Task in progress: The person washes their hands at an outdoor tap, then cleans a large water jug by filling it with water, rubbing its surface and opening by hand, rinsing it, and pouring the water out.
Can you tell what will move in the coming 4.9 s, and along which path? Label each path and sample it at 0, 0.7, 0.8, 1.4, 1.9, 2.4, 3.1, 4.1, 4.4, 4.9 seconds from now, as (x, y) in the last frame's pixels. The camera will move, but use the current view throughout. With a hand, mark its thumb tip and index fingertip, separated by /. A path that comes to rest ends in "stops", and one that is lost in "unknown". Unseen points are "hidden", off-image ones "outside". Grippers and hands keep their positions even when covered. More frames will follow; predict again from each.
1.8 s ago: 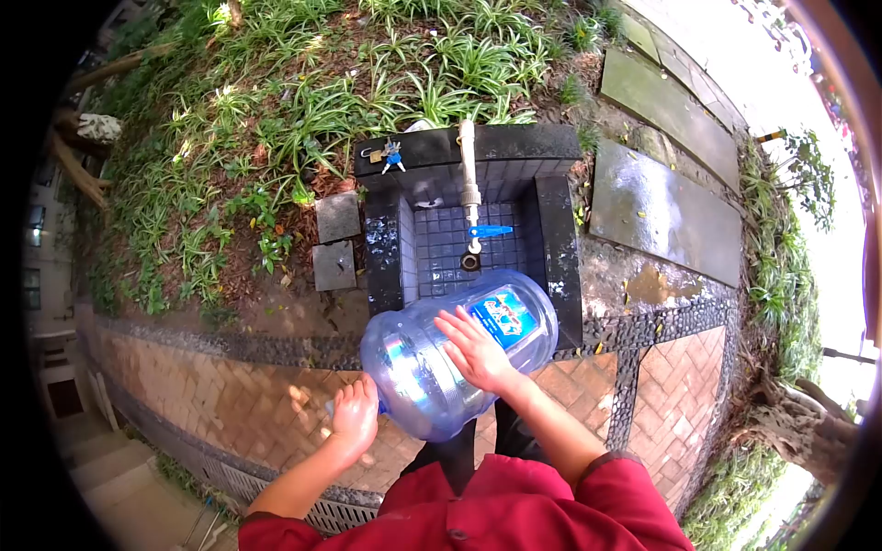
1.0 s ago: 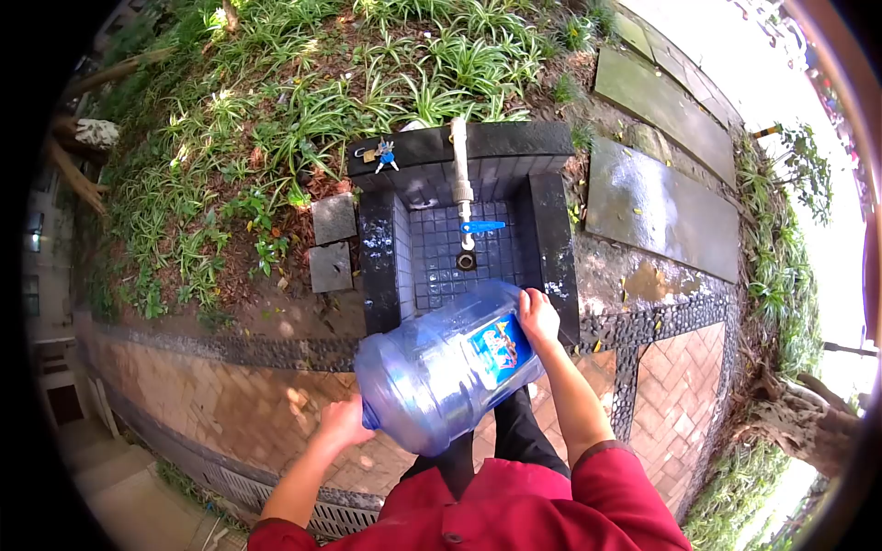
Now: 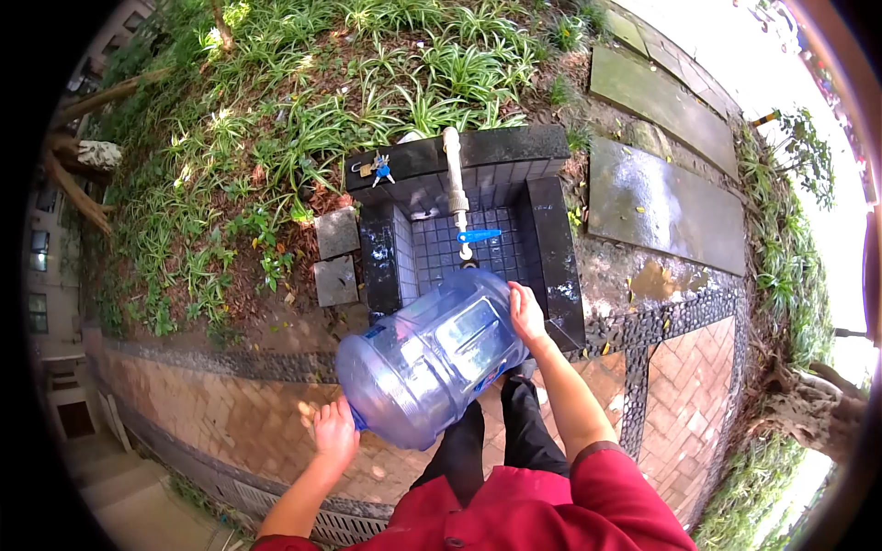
large blue transparent water jug: (430, 358) (440, 383) (439, 387) (440, 379) (471, 379) (466, 361) (521, 362) (546, 361) (546, 362) (556, 364)
left hand: (356, 434)/(342, 403) (359, 439)/(353, 419) (356, 437)/(353, 419) (356, 421)/(354, 408) (412, 381)/(405, 366) (415, 371)/(410, 361) (546, 379)/(517, 336) (576, 369)/(570, 322) (537, 397)/(535, 357) (604, 304)/(605, 303)
right hand: (511, 293)/(511, 283) (475, 298)/(491, 291) (470, 298)/(477, 297) (456, 335)/(460, 312) (410, 326)/(410, 313) (442, 399)/(435, 357) (549, 361)/(532, 334) (572, 342)/(577, 337) (589, 343)/(577, 343) (592, 354)/(581, 353)

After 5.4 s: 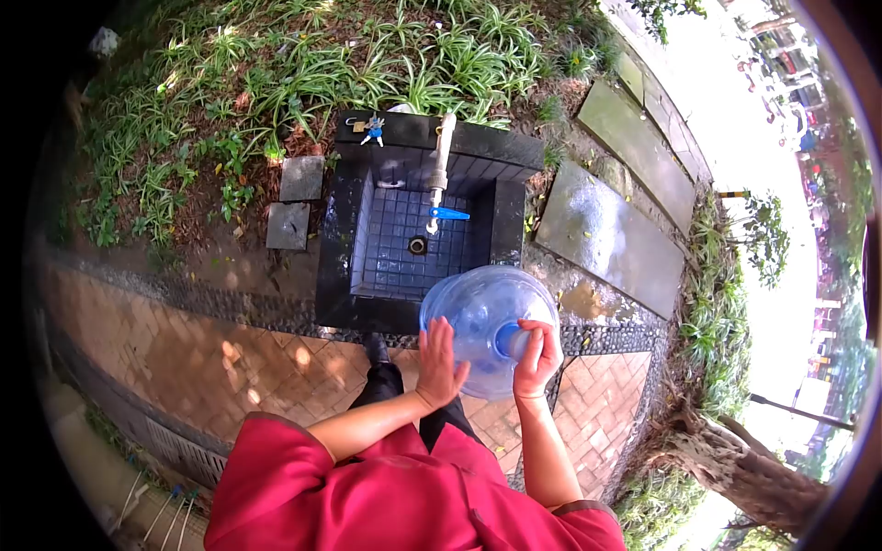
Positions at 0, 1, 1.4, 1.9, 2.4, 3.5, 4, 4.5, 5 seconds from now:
large blue transparent water jug: (489, 331) (479, 333) (478, 342) (474, 327) (483, 342) (473, 342) (474, 349) (490, 350) (496, 348)
left hand: (470, 365)/(460, 332) (482, 281)/(490, 273) (441, 304)/(448, 291) (451, 302)/(464, 291) (465, 286)/(471, 285) (418, 333)/(438, 324) (435, 354)/(423, 333) (507, 334)/(513, 312) (480, 368)/(500, 322)
right hand: (538, 328)/(527, 325) (543, 346)/(531, 340) (537, 373)/(530, 365) (539, 370)/(534, 364) (542, 375)/(538, 367) (538, 362)/(530, 351) (539, 360)/(530, 348) (533, 355)/(522, 346) (486, 285)/(479, 272)

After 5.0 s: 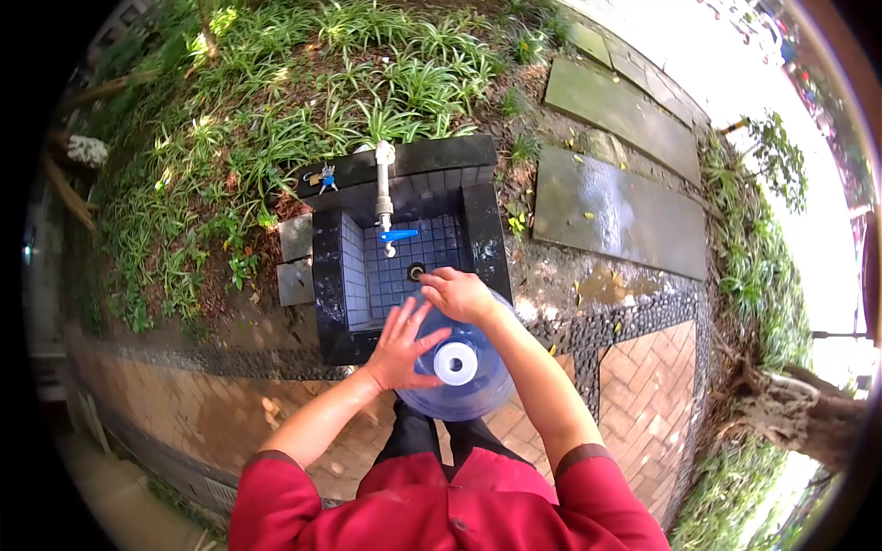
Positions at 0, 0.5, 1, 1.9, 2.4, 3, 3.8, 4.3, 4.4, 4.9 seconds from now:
large blue transparent water jug: (452, 355) (454, 348) (465, 339) (445, 341) (447, 329) (395, 329) (375, 341) (359, 334) (358, 334) (349, 331)
left hand: (439, 379)/(445, 328) (443, 379)/(436, 329) (479, 380)/(503, 361) (472, 377)/(473, 363) (450, 341)/(441, 323) (306, 371)/(305, 341) (315, 384)/(309, 357) (328, 399)/(330, 388) (326, 403)/(328, 392) (325, 412)/(319, 400)
right hand: (426, 293)/(422, 283) (500, 355)/(505, 332) (507, 334)/(514, 315) (501, 350)/(517, 332) (404, 405)/(412, 383) (428, 346)/(432, 325) (467, 330)/(474, 325) (427, 337)/(427, 330) (414, 339)/(420, 323) (369, 365)/(393, 315)

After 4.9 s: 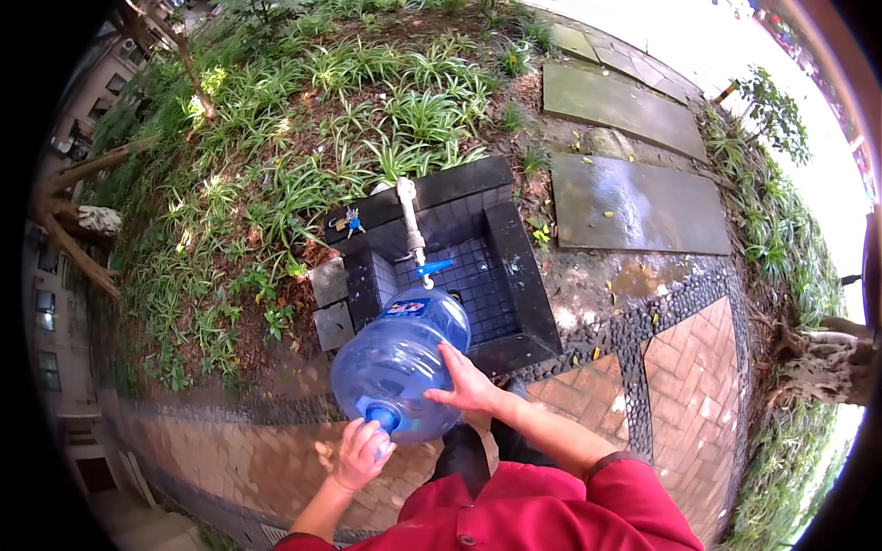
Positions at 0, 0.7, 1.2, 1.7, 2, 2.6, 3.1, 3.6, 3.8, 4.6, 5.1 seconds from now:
large blue transparent water jug: (400, 366) (426, 329) (433, 324) (437, 308) (440, 285) (434, 279) stops
left hand: (390, 446)/(384, 436) (426, 383)/(423, 367) (406, 371)/(405, 358) (441, 319)/(444, 308) (449, 280)/(439, 262) (451, 321)/(441, 300) (445, 518)/(443, 516) (475, 549)/(473, 547) (464, 549)/(463, 548) (455, 501)/(454, 495) unknown
right hand: (428, 396)/(443, 344) (454, 343)/(465, 309) (436, 332)/(447, 291) (432, 285)/(431, 257) (435, 277)/(436, 258) (434, 276)/(443, 262) (433, 267)/(454, 256) (452, 288)/(468, 276) (454, 310)/(460, 304) (446, 281)/(443, 285) (432, 255)/(426, 256)

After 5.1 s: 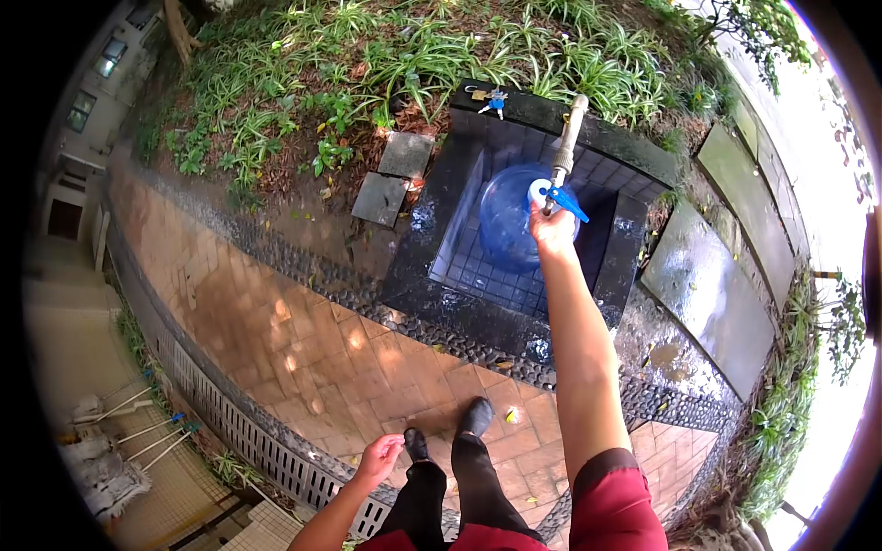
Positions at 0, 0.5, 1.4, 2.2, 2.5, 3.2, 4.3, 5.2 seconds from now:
large blue transparent water jug: (526, 215) (527, 217) (528, 216) (511, 236) (515, 242) (522, 253) stops
right hand: (563, 190)/(554, 187) (561, 196)/(556, 192) (564, 204)/(559, 195) (556, 202)/(549, 209) (555, 214)/(549, 220) (567, 241)/(557, 240) (575, 230)/(560, 227) (543, 225)/(549, 229)

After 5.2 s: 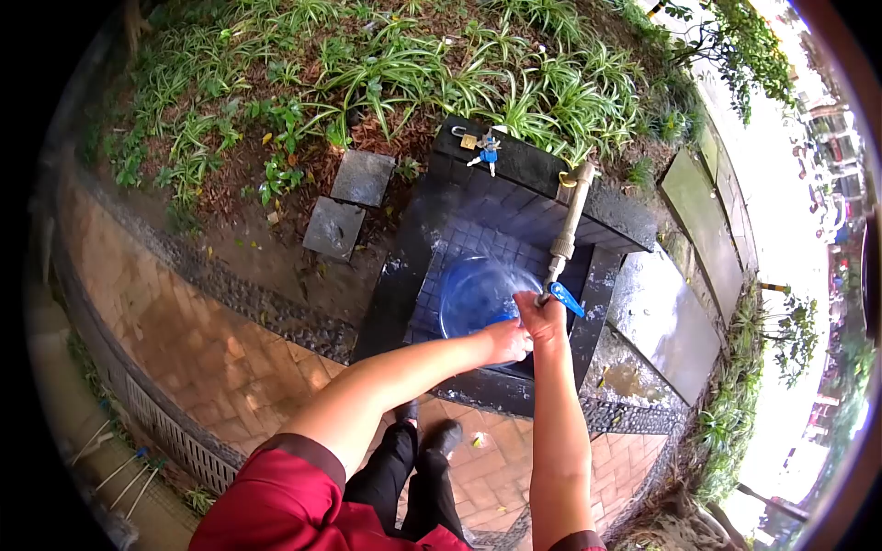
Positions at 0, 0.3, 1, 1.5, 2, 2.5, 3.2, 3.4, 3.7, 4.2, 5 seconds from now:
large blue transparent water jug: (491, 307) (496, 311) (493, 305) (504, 309) (500, 308) (503, 306) (489, 308) (479, 305) (476, 302) (480, 308) (489, 285)
left hand: (521, 353)/(519, 351) (519, 354)/(525, 352) (530, 326)/(540, 316) (547, 340)/(558, 328) (528, 347)/(529, 344) (539, 339)/(536, 338) (525, 350)/(532, 342) (506, 347)/(513, 337) (494, 336)/(497, 327) (501, 327)/(491, 312) (498, 276)/(491, 286)
right hand: (525, 290)/(530, 292) (521, 293)/(530, 294) (539, 285)/(538, 291) (541, 282)/(539, 288) (535, 283)/(528, 287) (525, 287)/(528, 290) (520, 288)/(511, 293) (521, 285)/(510, 289) (534, 283)/(525, 283) (537, 284)/(538, 290) (542, 278)/(537, 281)

